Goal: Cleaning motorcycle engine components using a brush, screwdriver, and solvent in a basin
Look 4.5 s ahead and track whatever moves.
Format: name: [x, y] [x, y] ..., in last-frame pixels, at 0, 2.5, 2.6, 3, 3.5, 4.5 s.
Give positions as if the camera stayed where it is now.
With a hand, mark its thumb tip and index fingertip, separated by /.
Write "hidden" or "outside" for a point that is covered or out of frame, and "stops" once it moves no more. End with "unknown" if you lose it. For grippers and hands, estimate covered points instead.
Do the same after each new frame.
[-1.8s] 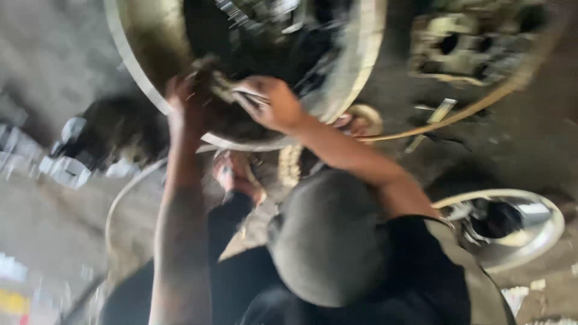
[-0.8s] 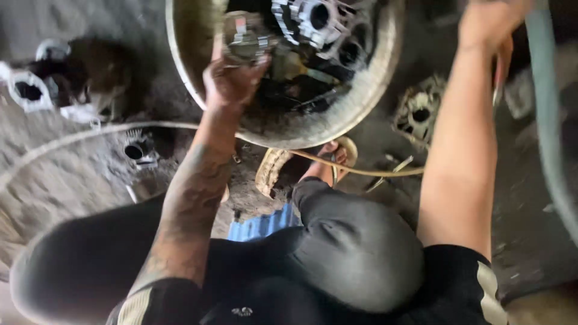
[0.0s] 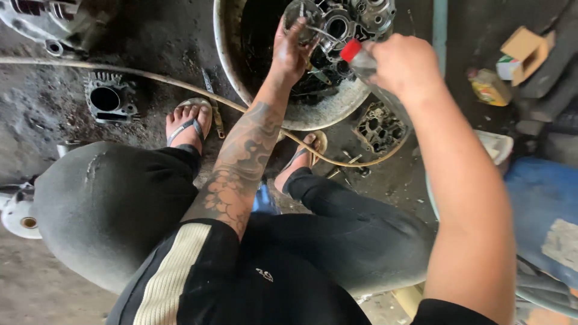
round metal engine cover: [303, 20] [291, 12] [289, 13] [272, 12] [307, 18] [310, 23]
plastic solvent bottle with red cap: [372, 72] [446, 55] stops
orange air blow gun with hose: hidden [479, 170] [486, 168] [388, 95] [387, 108] [390, 105]
left hand: [304, 18]/[297, 8] outside outside outside outside [314, 7]/outside
right hand: [374, 78]/[376, 58] [484, 167]/[483, 153] [470, 170]/[476, 152] [384, 108]/[389, 118] [381, 120]/[382, 125] [383, 113]/[390, 132]

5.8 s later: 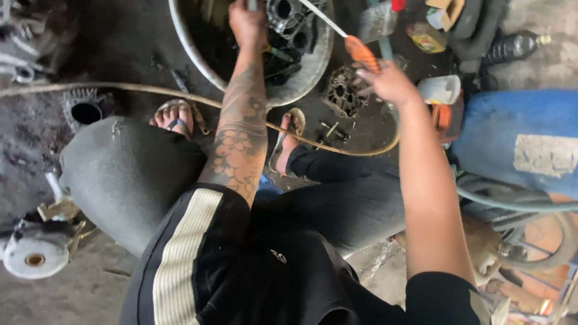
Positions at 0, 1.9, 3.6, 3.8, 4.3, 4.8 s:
round metal engine cover: [250, 9] outside outside outside outside outside
orange air blow gun with hose: [361, 54] [407, 62] [381, 50] [382, 55] [378, 58] [383, 54]
left hand: [258, 4]/outside outside outside outside outside outside
right hand: [357, 72]/[351, 66] [398, 77]/[391, 77] [373, 67]/[378, 81] [374, 68]/[382, 84] [372, 72]/[381, 89] [374, 71]/[375, 82]

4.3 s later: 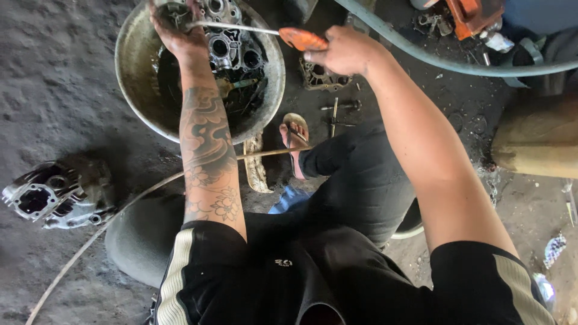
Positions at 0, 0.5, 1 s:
left hand: [150, 12]/outside [188, 3]/[140, 13] [154, 17]/[147, 5]
right hand: [306, 56]/[328, 62] [306, 55]/[317, 61] [301, 52]/[315, 57]

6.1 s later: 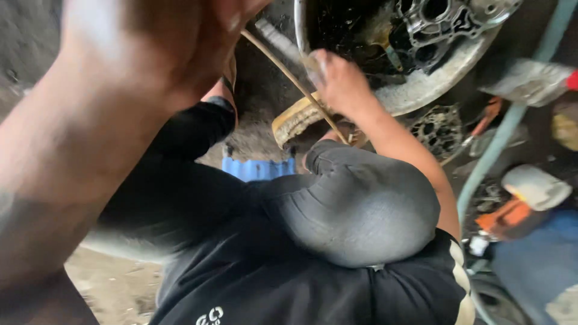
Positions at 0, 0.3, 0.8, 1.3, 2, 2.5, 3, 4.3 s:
round metal engine cover: hidden hidden hidden hidden outside [499, 32] [508, 89] [493, 159]
flat metal scraping knife: [294, 52] [320, 67] [330, 72] [380, 78] outside [504, 56] [478, 111] [575, 134]
left hand: [236, 7]/[194, 30] [214, 40]/[184, 54] [244, 76]/[235, 77] [276, 48]/[288, 46] [573, 67]/outside outside [556, 30]/[527, 49] [547, 124]/[501, 121]
right hand: [316, 73]/[315, 62] [334, 79]/[335, 69] [341, 87]/[343, 75] [403, 77]/[419, 80] outside/[561, 157] [498, 97]/[539, 72] [500, 144]/[519, 111] [545, 186]/[571, 160]

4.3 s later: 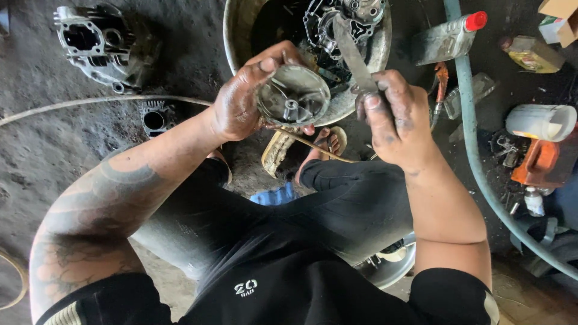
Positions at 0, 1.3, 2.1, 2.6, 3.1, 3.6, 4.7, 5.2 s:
round metal engine cover: [293, 97] [289, 118] [293, 112] [289, 81] [289, 78] [272, 73] [273, 92] [263, 96]
flat metal scraping knife: [355, 61] [326, 118] [322, 115] [314, 90] [308, 72] [297, 80] [299, 86] [300, 88]
left hand: [273, 64]/[296, 75] [293, 83]/[296, 104] [283, 77]/[302, 98] [282, 96]/[315, 41] [231, 53]/[315, 18] [220, 45]/outside [220, 89]/[269, 31] [206, 105]/[247, 27]
right hand: [368, 101]/[368, 77] [338, 113]/[370, 110] [333, 120]/[346, 113] [322, 111]/[328, 123] [310, 99]/[307, 102] [299, 102]/[299, 115] [303, 123]/[296, 138] [304, 133]/[299, 147]

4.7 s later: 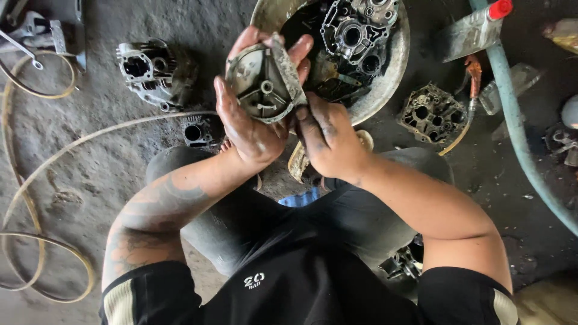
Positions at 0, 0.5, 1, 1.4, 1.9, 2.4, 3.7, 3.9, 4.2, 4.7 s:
round metal engine cover: [263, 83] [256, 89] [255, 108] [259, 110] [235, 83] [207, 66] [304, 98] [309, 104] [311, 116] [290, 100]
flat metal scraping knife: [291, 79] [288, 80] [272, 124] [271, 140] [319, 149] [284, 112] [380, 56] [378, 55] [362, 63] [366, 64]
left hand: [217, 82]/[256, 33] [207, 96]/[239, 33] [199, 112]/[236, 57] [205, 104]/[242, 58] [183, 80]/[209, 38] [159, 72]/[171, 19] [274, 116]/[317, 96] [267, 97]/[324, 93] [279, 108]/[326, 104] [258, 85]/[309, 62]
right hand: [296, 112]/[293, 127] [294, 118]/[294, 133] [280, 142]/[296, 133] [287, 148]/[292, 134] [319, 146]/[324, 136] [301, 134]/[297, 130] [345, 91]/[340, 79] [346, 86]/[338, 74] [339, 88]/[331, 77] [354, 99]/[346, 105]

